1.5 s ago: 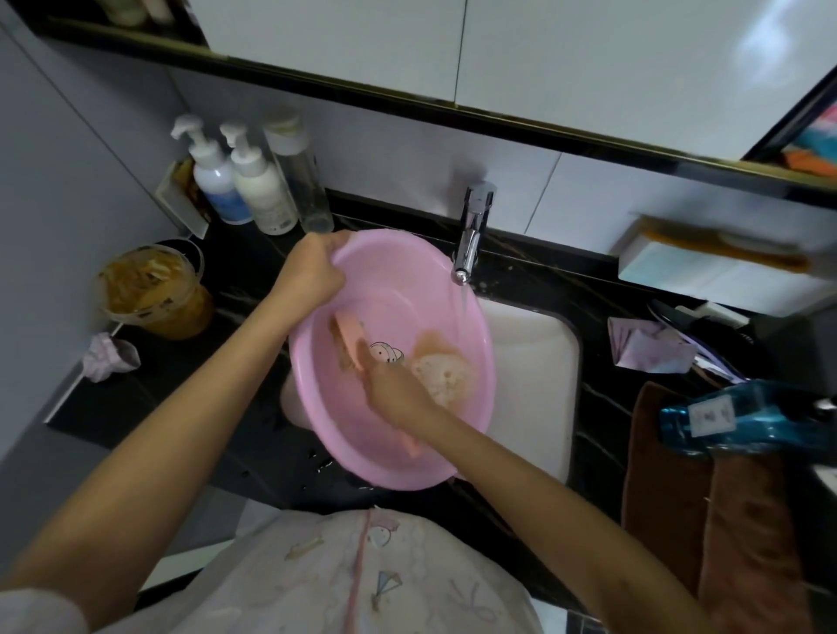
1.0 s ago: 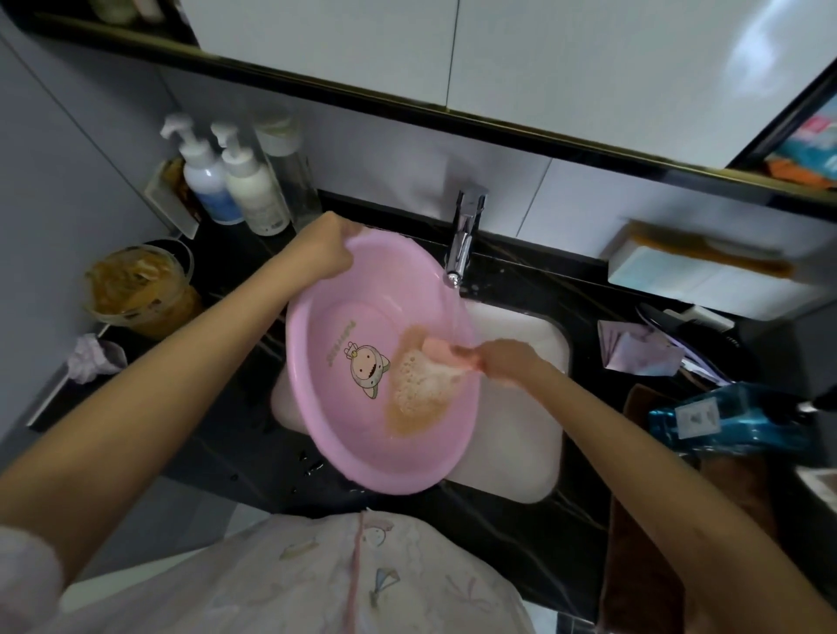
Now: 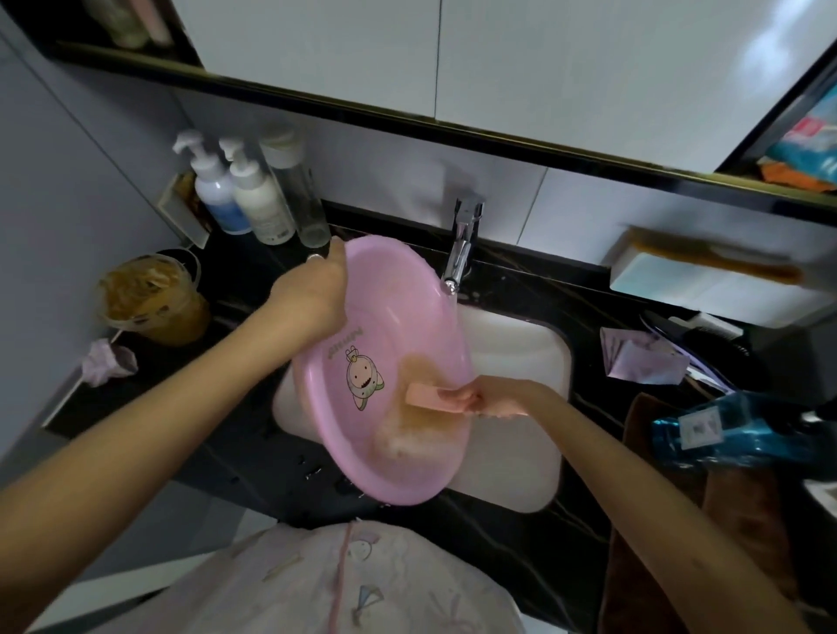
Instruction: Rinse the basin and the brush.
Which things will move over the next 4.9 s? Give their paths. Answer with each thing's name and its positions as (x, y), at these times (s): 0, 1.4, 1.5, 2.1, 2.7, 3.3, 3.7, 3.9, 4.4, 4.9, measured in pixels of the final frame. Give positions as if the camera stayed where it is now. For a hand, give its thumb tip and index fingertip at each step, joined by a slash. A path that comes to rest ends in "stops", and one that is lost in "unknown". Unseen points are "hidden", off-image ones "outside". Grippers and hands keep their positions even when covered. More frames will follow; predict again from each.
peach scrub brush: (462, 403) (461, 313) (464, 316) (468, 448) (470, 321) (466, 339) (463, 347) (462, 375) (464, 411) (474, 343)
left hand: (335, 316)/(334, 237) (356, 269)/(364, 253) (359, 262)/(367, 252) (358, 251)/(369, 253) (364, 253)/(373, 253) (361, 252)/(373, 250) (362, 252)/(373, 251) (360, 252)/(373, 249) (361, 251)/(372, 255) (353, 252)/(370, 255)
right hand: (455, 409)/(438, 405) (461, 313)/(431, 306) (462, 318)/(435, 307) (471, 452)/(439, 439) (470, 327)/(435, 317) (459, 339)/(445, 338) (455, 354)/(432, 329) (448, 371)/(439, 364) (465, 412)/(442, 405) (468, 347)/(447, 332)

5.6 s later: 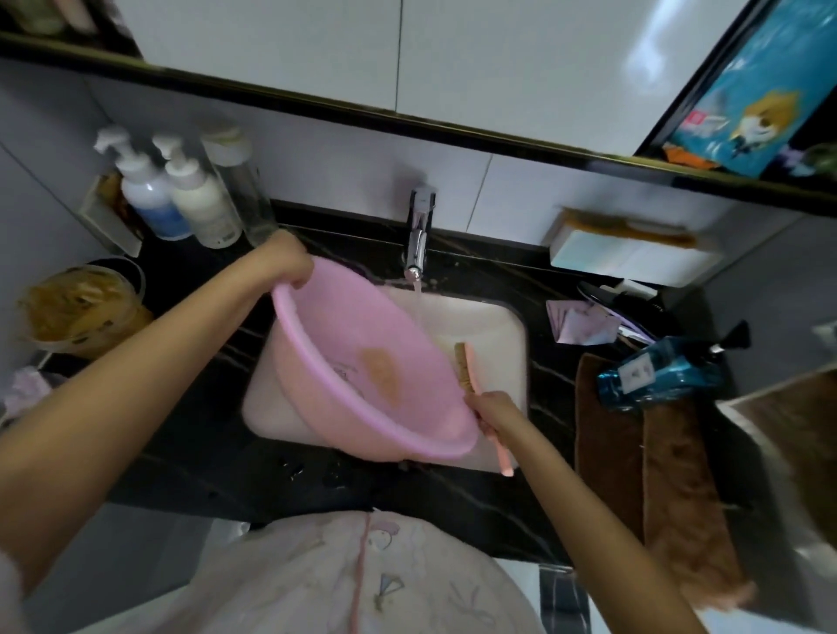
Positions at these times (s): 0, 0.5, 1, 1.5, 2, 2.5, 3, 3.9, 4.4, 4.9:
pink plastic basin: (369, 365) (451, 380) (459, 383) (461, 385) (460, 381) (476, 361) (485, 349) (482, 359) (475, 365) (474, 368)
peach scrub brush: (483, 405) (582, 324) (564, 294) (566, 301) (560, 299) (576, 294) (575, 316) (561, 319) (562, 359) (569, 369)
left hand: (295, 271)/(304, 266) (361, 380)/(368, 373) (416, 378)/(434, 358) (437, 368)/(455, 335) (421, 393)/(438, 361) (390, 381)/(394, 367) (425, 347)/(425, 311) (442, 355)/(454, 321) (437, 356)/(455, 330) (419, 415)/(427, 379)
right hand: (465, 397)/(469, 411) (558, 323)/(569, 313) (542, 294)/(539, 297) (544, 303)/(542, 303) (539, 301)/(544, 307) (550, 299)/(547, 290) (542, 305)/(548, 339) (541, 329)/(540, 361) (548, 361)/(543, 391) (550, 367)/(550, 392)

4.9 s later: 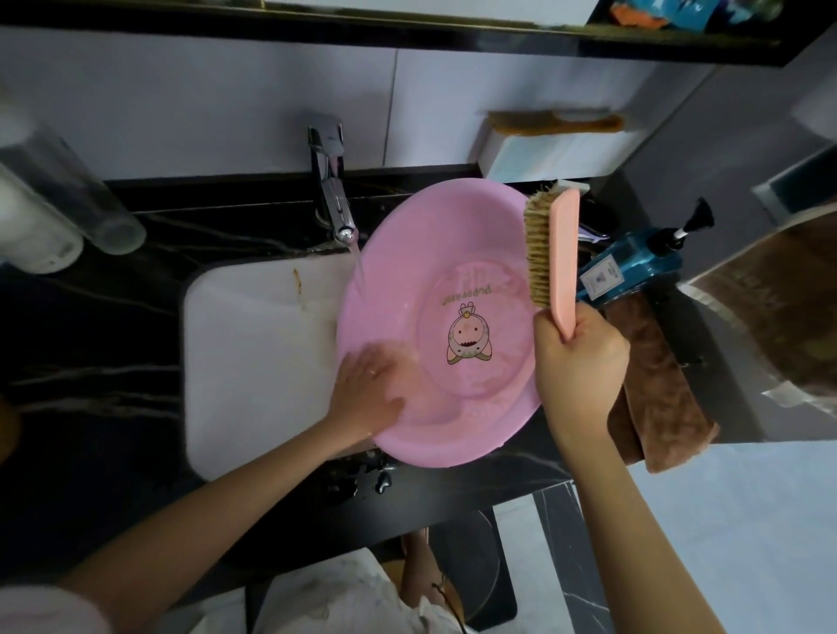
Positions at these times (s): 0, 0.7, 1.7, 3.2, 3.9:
pink plastic basin: (447, 324) (375, 333) (315, 327) (311, 334) (311, 334)
peach scrub brush: (564, 301) (495, 304) (391, 279) (405, 429) (397, 270)
left hand: (397, 388)/(391, 347) (259, 330)/(251, 301) (186, 263)/(186, 184) (178, 260)/(180, 178) (179, 264)/(199, 193)
right hand: (545, 306)/(546, 330) (496, 312)/(506, 328) (400, 284)/(365, 277) (384, 430)/(358, 431) (395, 278)/(368, 273)

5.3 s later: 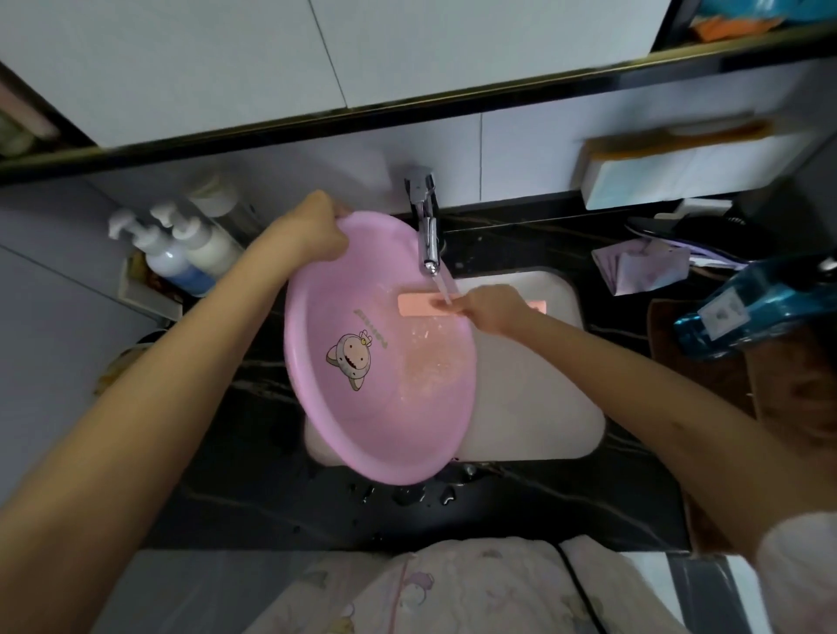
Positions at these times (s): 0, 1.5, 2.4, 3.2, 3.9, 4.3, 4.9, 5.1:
pink plastic basin: (381, 348) (388, 350) (375, 351) (379, 349) (381, 354) (405, 370) stops
peach scrub brush: (464, 306) (461, 393) (465, 379) (456, 295) (444, 269) (474, 313) (455, 280) (470, 315)
left hand: (329, 244)/(352, 234) (305, 299)/(308, 232) (344, 239)/(345, 224) (344, 233)/(359, 232) (328, 245)/(362, 231) (332, 273)/(363, 255) stops
right hand: (449, 308)/(444, 305) (462, 399)/(442, 397) (466, 383)/(444, 372) (448, 301)/(436, 294) (449, 269)/(433, 274) (460, 324)/(442, 314) (454, 280)/(436, 288) (458, 326)/(456, 329)

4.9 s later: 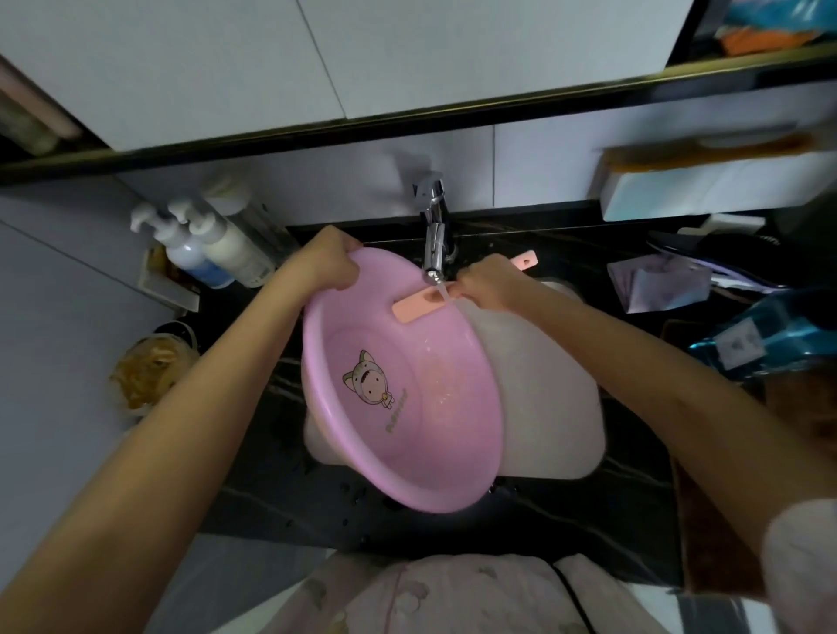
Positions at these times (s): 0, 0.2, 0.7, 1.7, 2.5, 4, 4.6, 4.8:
pink plastic basin: (403, 379) (401, 377) (397, 377) (502, 390) (505, 384) (504, 361) (486, 332) (488, 332)
peach scrub brush: (460, 288) (474, 324) (491, 420) (632, 306) (594, 298) (585, 373) (592, 322) (594, 325)
left hand: (335, 279)/(366, 265) (334, 274)/(366, 263) (327, 281)/(360, 260) (419, 365)/(429, 325) (486, 391)/(493, 354) (428, 378)/(433, 369) (498, 360)/(479, 323) (526, 390)/(515, 349)
right hand: (459, 288)/(441, 295) (460, 335)/(459, 337) (501, 440)/(471, 425) (603, 314)/(599, 335) (581, 312)/(574, 339) (557, 374)/(585, 363) (571, 319)/(570, 338) (570, 326)/(576, 333)

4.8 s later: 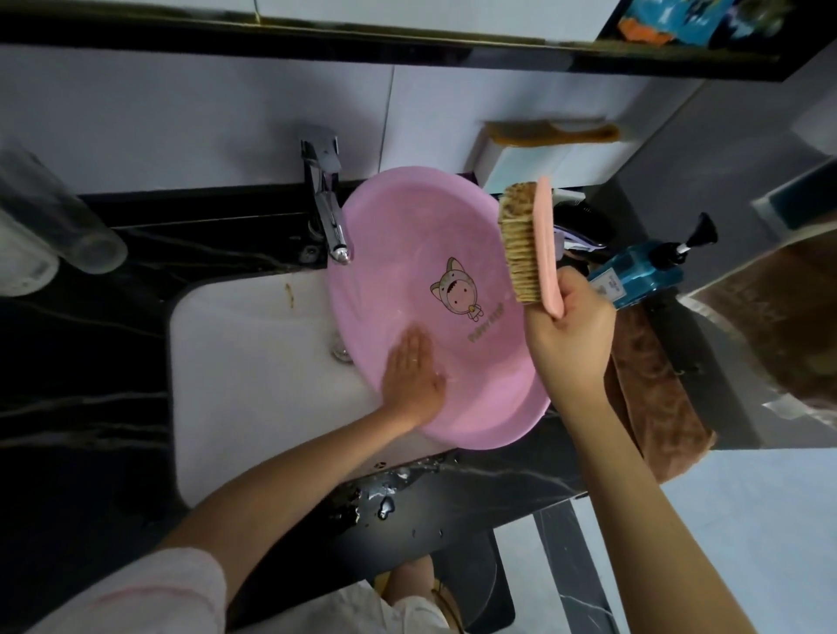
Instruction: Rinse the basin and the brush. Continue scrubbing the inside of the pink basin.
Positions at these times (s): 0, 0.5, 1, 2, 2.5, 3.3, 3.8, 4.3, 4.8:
pink plastic basin: (439, 307) (443, 308) (444, 311) (356, 366) (357, 363) (361, 364) (370, 364) (364, 363) (328, 358)
peach scrub brush: (549, 285) (545, 286) (568, 277) (338, 342) (378, 371) (348, 370) (393, 400) (356, 404) (420, 417)
left hand: (439, 363)/(420, 325) (465, 382)/(441, 350) (363, 341)/(322, 318) (235, 367)/(227, 340) (240, 357)/(230, 327) (241, 358)/(230, 331) (249, 356)/(239, 331) (248, 351)/(235, 321) (204, 352)/(195, 325)
right hand: (527, 289)/(531, 295) (524, 287)/(531, 292) (535, 276)/(543, 303) (344, 375)/(343, 318) (368, 378)/(376, 332) (345, 379)/(335, 325) (386, 397)/(392, 351) (349, 398)/(353, 349) (408, 414)/(400, 395)

